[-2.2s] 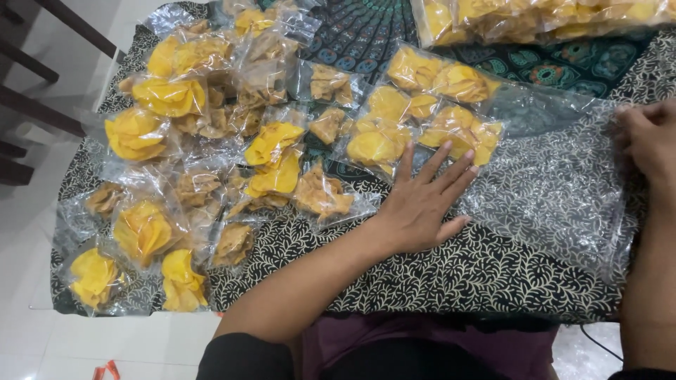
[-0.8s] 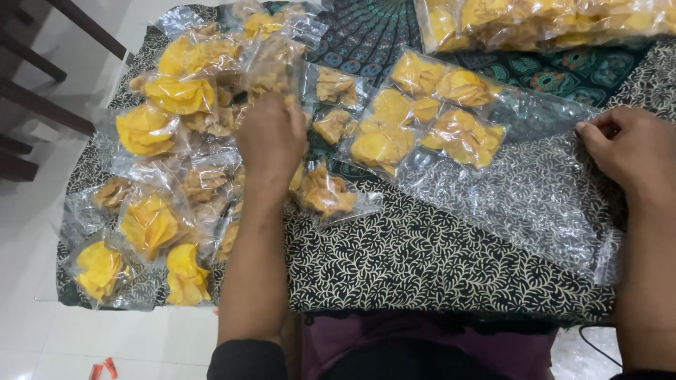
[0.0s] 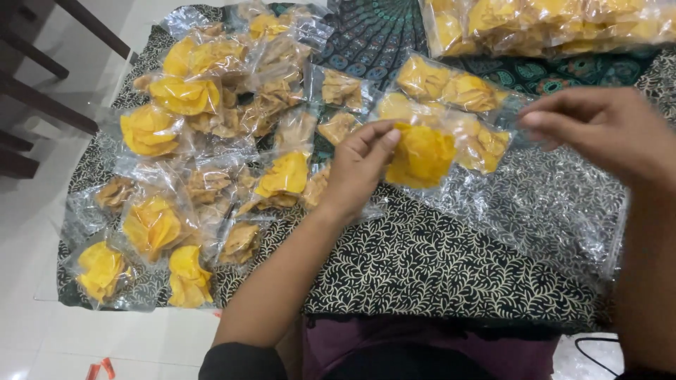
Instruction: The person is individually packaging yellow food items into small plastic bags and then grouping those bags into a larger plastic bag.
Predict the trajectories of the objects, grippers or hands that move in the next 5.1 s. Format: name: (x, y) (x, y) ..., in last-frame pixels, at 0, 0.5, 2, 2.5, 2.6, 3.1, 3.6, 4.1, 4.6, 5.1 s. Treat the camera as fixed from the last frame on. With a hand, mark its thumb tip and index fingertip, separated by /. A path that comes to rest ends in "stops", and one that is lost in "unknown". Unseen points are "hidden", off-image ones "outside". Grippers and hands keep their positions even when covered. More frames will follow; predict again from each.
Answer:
small packet of yellow chips: (420, 155) (433, 177) (437, 159) (434, 174) (432, 174) (434, 177) (440, 170) (441, 151) (432, 139) (433, 138)
left hand: (395, 139)/(404, 128) (431, 159)/(430, 146) (437, 172)/(428, 151) (436, 166)/(432, 149) (432, 163)/(430, 151) (430, 160)/(429, 148) (432, 164)/(428, 149) (434, 162)/(434, 152) (430, 157)/(432, 145) (428, 152)/(428, 144)
right hand: (531, 121)/(520, 120) (449, 153)/(449, 147) (444, 158)/(446, 154) (443, 162)/(441, 152) (442, 162)/(440, 151) (448, 157)/(445, 150) (455, 160)/(455, 147) (460, 163)/(458, 149) (465, 154)/(462, 148) (462, 148)/(461, 143)

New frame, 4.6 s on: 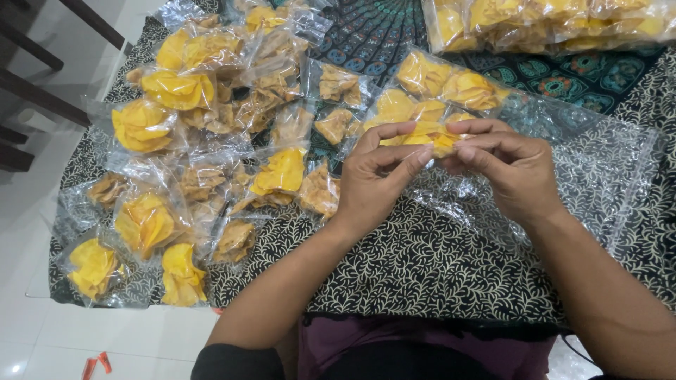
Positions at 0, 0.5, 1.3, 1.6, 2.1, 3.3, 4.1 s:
small packet of yellow chips: (428, 139) (428, 138) (428, 141) (427, 142) (425, 144) (438, 141) (513, 84)
left hand: (425, 157)/(427, 145) (423, 153)/(424, 144) (420, 153)/(412, 154) (417, 154)/(409, 157) (411, 157)/(404, 145) (425, 159)/(429, 144) (474, 209)/(473, 179)
right hand: (461, 154)/(457, 149) (458, 148)/(457, 143) (451, 145)/(456, 148) (449, 144)/(461, 139) (451, 145)/(463, 139) (434, 160)/(447, 143) (534, 110)/(536, 108)

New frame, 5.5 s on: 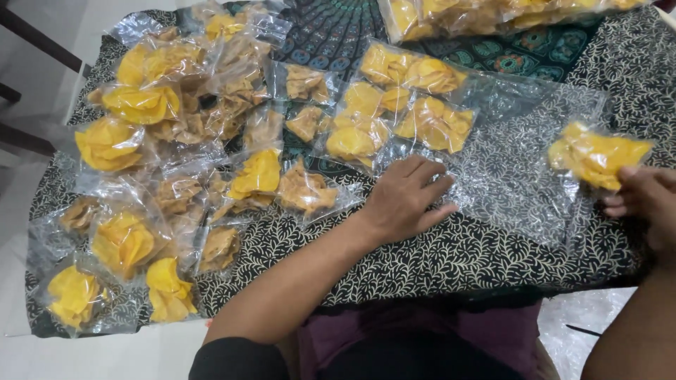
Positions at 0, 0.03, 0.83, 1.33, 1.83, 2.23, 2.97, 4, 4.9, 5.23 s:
small packet of yellow chips: (597, 156) (592, 160) (492, 168) (439, 160) (423, 161) (417, 155) (410, 153) (417, 156) (410, 168) (394, 187)
large clear bag filled with yellow chip packets: (470, 137) (470, 137) (462, 134) (460, 131) (457, 128) (460, 129) (462, 131) (466, 132) (472, 155) (476, 186)
left hand: (460, 207)/(451, 180) (461, 209)/(452, 181) (464, 197)/(459, 201) (464, 201)/(462, 202) (466, 199)/(468, 197) (471, 213)/(475, 171) (462, 211)/(460, 162) (461, 200)/(455, 205) (446, 217)/(444, 220) (404, 239)/(401, 244)
right hand: (623, 172)/(621, 177) (621, 176)/(618, 181) (535, 177)/(521, 175) (474, 174)/(459, 165) (457, 172)/(454, 178) (459, 171)/(451, 183) (481, 153)/(475, 150) (584, 58)/(590, 54) (544, 110)/(545, 115) (566, 144)/(544, 153)

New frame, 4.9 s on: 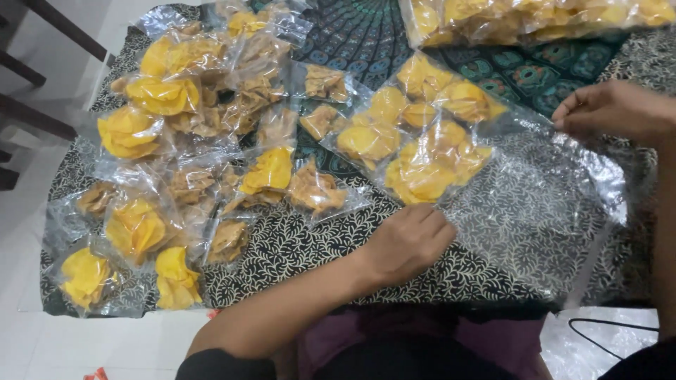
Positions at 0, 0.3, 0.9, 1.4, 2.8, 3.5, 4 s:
small packet of yellow chips: (417, 177) (400, 195) (403, 194) (403, 194) (403, 194) (403, 194) (408, 182)
large clear bag filled with yellow chip packets: (481, 169) (482, 199) (444, 165) (428, 149) (427, 154) (424, 153) (425, 146)
left hand: (450, 230)/(448, 233) (406, 249)/(403, 254) (402, 241)/(397, 242) (379, 217)/(384, 234) (360, 215)/(381, 179) (369, 202)/(378, 183) (374, 190)/(383, 174)
right hand: (557, 127)/(559, 132) (579, 163)/(555, 171) (556, 146)/(542, 148) (523, 133)/(528, 145) (514, 144)/(507, 126) (498, 123)/(498, 138) (502, 130)/(489, 111)

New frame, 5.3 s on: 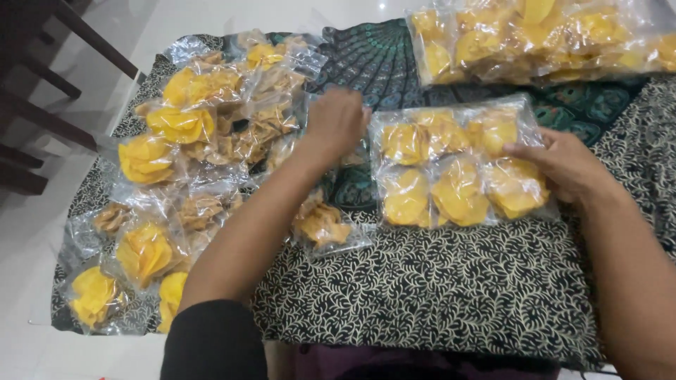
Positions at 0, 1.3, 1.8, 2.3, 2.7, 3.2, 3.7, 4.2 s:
large clear bag filled with yellow chip packets: (462, 164) (462, 160) (491, 99) (401, 33) (363, 61) (358, 66) (356, 72) (356, 72)
small packet of brown chips: (339, 115) (339, 115) (339, 115) (360, 121) (350, 128) (357, 133) (339, 132) (339, 132)
left hand: (365, 112)/(351, 116) (310, 82)/(301, 70) (312, 126)/(294, 110) (368, 150)/(359, 101) (362, 158)/(348, 112) (363, 153)/(343, 139) (376, 185)/(360, 142) (369, 225)/(359, 194)
right hand: (505, 150)/(514, 138) (519, 151)/(517, 153) (573, 83)/(569, 70) outside (402, 46)/(410, 52) (401, 55)/(410, 45) (385, 146)/(387, 130) (414, 218)/(416, 184)

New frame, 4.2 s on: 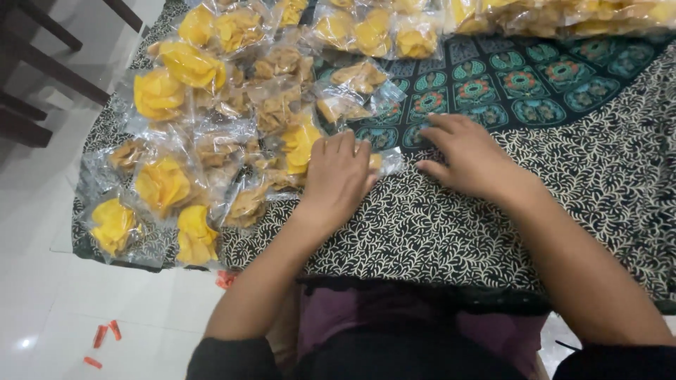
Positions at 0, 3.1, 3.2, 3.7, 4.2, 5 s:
large empty clear plastic bag: hidden (590, 128) (595, 115) (556, 110) (558, 117) (536, 126)
left hand: (375, 176)/(365, 147) (447, 149)/(446, 121) (423, 129)/(436, 117) (450, 161)/(453, 139) (463, 208)/(456, 177) (464, 232)/(457, 210)
right hand: (418, 168)/(421, 136) (588, 188)/(569, 160) (562, 191)/(537, 168) (660, 153)/(673, 115) outside/(541, 335) (469, 187)/(489, 147)

